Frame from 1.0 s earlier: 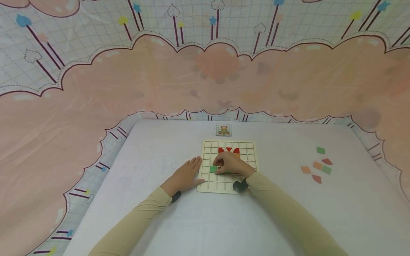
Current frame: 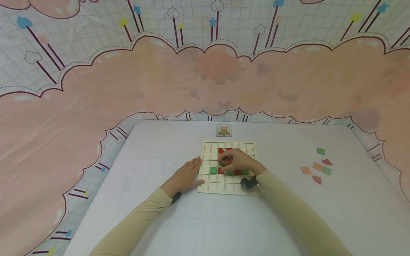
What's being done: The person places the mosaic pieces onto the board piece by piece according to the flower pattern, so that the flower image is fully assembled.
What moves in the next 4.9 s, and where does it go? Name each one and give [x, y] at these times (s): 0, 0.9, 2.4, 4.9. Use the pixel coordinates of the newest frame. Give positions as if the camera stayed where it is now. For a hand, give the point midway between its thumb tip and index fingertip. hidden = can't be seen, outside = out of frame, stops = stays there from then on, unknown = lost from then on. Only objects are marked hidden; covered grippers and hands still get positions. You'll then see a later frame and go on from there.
right hand: [215, 166] [252, 155] [305, 165] unknown

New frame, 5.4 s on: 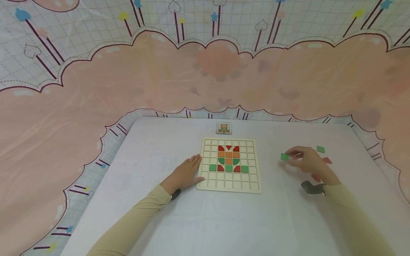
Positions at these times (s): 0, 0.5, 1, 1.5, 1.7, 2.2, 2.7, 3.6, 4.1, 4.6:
green square tile: [285, 157] [252, 163] [234, 171] [229, 175] stops
right hand: [282, 159] [249, 164] [231, 172] [225, 176] [225, 177] [226, 177] [251, 165] [311, 159] unknown

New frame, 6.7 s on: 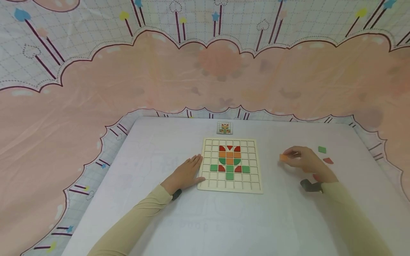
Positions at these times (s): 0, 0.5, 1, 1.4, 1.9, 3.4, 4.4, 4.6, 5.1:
orange square tile: [284, 158] [258, 166] [241, 174] [239, 176] stops
orange square tile: [307, 168] [307, 168] [307, 168] [307, 168] [307, 168] [307, 168] [296, 164] [296, 164] [289, 162]
right hand: [279, 159] [254, 167] [237, 175] [235, 177] [236, 177] [302, 168] [292, 165] [292, 165] [287, 162]

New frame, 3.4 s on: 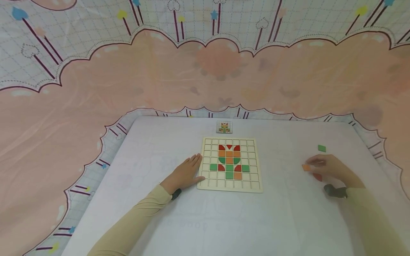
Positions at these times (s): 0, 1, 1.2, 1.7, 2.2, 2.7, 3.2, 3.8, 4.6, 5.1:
orange square tile: [306, 167] [296, 163] [296, 163] [289, 161] [266, 159] [237, 166] [223, 173] stops
right hand: [302, 167] [291, 164] [292, 164] [286, 162] [263, 161] [233, 167] [219, 174] [219, 175] [219, 175] [233, 171]

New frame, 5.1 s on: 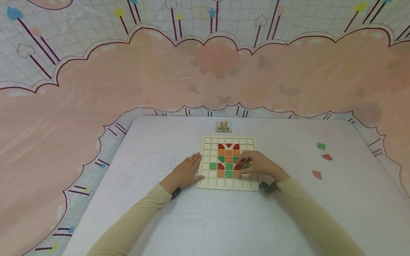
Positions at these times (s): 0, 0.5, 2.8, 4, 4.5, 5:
red quarter-circle tile: [327, 157] [327, 157] [325, 156] [282, 155] [254, 171] [246, 174]
right hand: [233, 169] [264, 162] [320, 159] [278, 156] [250, 171] [241, 175]

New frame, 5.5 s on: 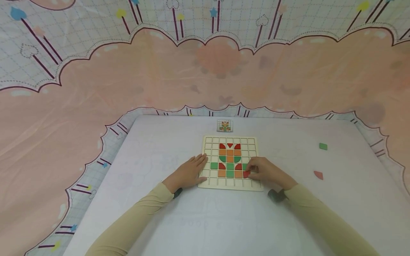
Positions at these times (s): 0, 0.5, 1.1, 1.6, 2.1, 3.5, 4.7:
red quarter-circle tile: [318, 174] [318, 174] [318, 174] [318, 174] [318, 174] [314, 167] [235, 162]
right hand: [242, 175] [255, 167] [300, 158] [311, 168] [308, 167] [310, 170] [232, 164]

